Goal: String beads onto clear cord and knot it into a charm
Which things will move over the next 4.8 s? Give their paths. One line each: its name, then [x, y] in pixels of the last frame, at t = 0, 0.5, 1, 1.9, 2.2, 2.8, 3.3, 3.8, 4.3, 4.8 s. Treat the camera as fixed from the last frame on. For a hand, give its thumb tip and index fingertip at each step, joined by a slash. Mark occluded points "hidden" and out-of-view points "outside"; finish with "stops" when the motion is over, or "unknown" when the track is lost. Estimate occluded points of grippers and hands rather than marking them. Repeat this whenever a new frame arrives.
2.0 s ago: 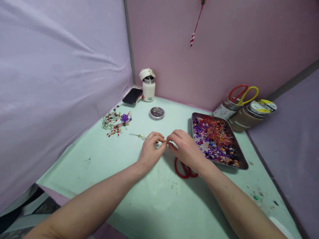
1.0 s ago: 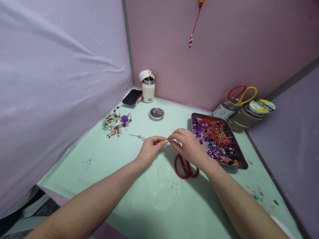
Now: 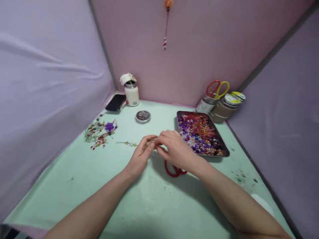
small bead: hidden hidden hidden hidden hidden hidden [167, 128] [155, 141] stops
left hand: [155, 142]/[157, 138] [158, 144]/[157, 145] [157, 144]/[155, 146] [155, 143]/[154, 145] [156, 144]/[154, 146] [156, 144]/[154, 145] [153, 141]/[152, 143] stops
right hand: [158, 145]/[158, 147] [160, 143]/[161, 147] [170, 136]/[167, 139] [186, 128]/[183, 130] [185, 128]/[184, 131] [186, 129]/[185, 131] [170, 131]/[169, 130] [156, 140]/[157, 138] [155, 141]/[156, 139] [155, 142]/[155, 139]

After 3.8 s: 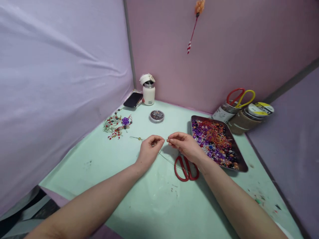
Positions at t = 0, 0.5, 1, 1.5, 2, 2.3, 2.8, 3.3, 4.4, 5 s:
thin cord strung with beads: [142, 140] [142, 140] [142, 140] [142, 140] [142, 141] [142, 141] [159, 144] [160, 146] [146, 142] [157, 142]
left hand: [164, 140]/[163, 141] [163, 141]/[163, 142] [163, 142]/[164, 143] [164, 142]/[165, 143] [166, 140]/[166, 144] [167, 140]/[166, 143] [162, 139]/[163, 140] [158, 139]/[163, 133] [169, 147]/[169, 148] [158, 139]/[160, 141]
right hand: [169, 139]/[169, 138] [167, 141]/[168, 139] [167, 142]/[167, 139] [167, 143]/[167, 140] [166, 142]/[166, 141] [166, 142]/[166, 140] [180, 131]/[180, 134] [182, 130]/[181, 134] [176, 142]/[176, 146] [194, 126]/[193, 129]

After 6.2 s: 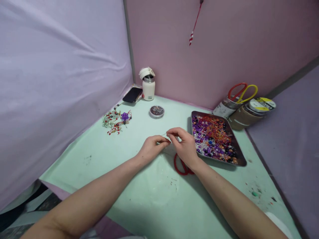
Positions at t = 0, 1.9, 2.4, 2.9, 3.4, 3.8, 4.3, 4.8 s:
thin cord strung with beads: [165, 137] [164, 144] [165, 145] [166, 151] [162, 144] [164, 147] [162, 142] [160, 143]
left hand: [169, 144]/[171, 144] [168, 136]/[166, 136] [169, 137]/[167, 136] [169, 139]/[166, 138] [168, 138]/[168, 139] [165, 142]/[168, 143] [166, 137]/[166, 137] [166, 135]/[166, 137]

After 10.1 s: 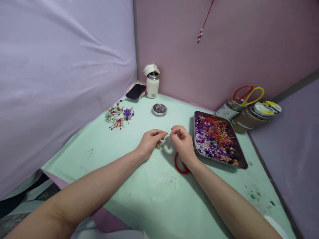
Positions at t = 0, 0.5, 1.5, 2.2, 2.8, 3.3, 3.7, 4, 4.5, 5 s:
thin cord strung with beads: [160, 145] [161, 144] [164, 144] [163, 148] [165, 156] [164, 161] [162, 151] [161, 152] stops
left hand: [168, 134]/[167, 134] [167, 132]/[167, 133] [170, 136]/[169, 137] [172, 137]/[170, 138] [175, 147]/[172, 149] [177, 153]/[174, 153] [171, 138]/[170, 139] [169, 135]/[168, 137] [169, 134]/[168, 137] [169, 135]/[166, 139]

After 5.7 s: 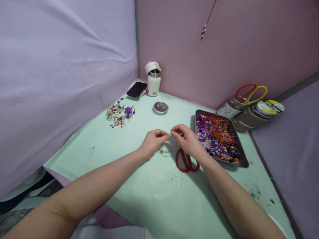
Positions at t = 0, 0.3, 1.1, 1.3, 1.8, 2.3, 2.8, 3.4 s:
right hand: [172, 132]/[171, 133] [168, 136]/[167, 138] [173, 133]/[171, 134] [174, 132]/[172, 133] [175, 138]/[172, 139] [172, 135]/[171, 135] [175, 130]/[174, 131] [171, 134]/[170, 133]

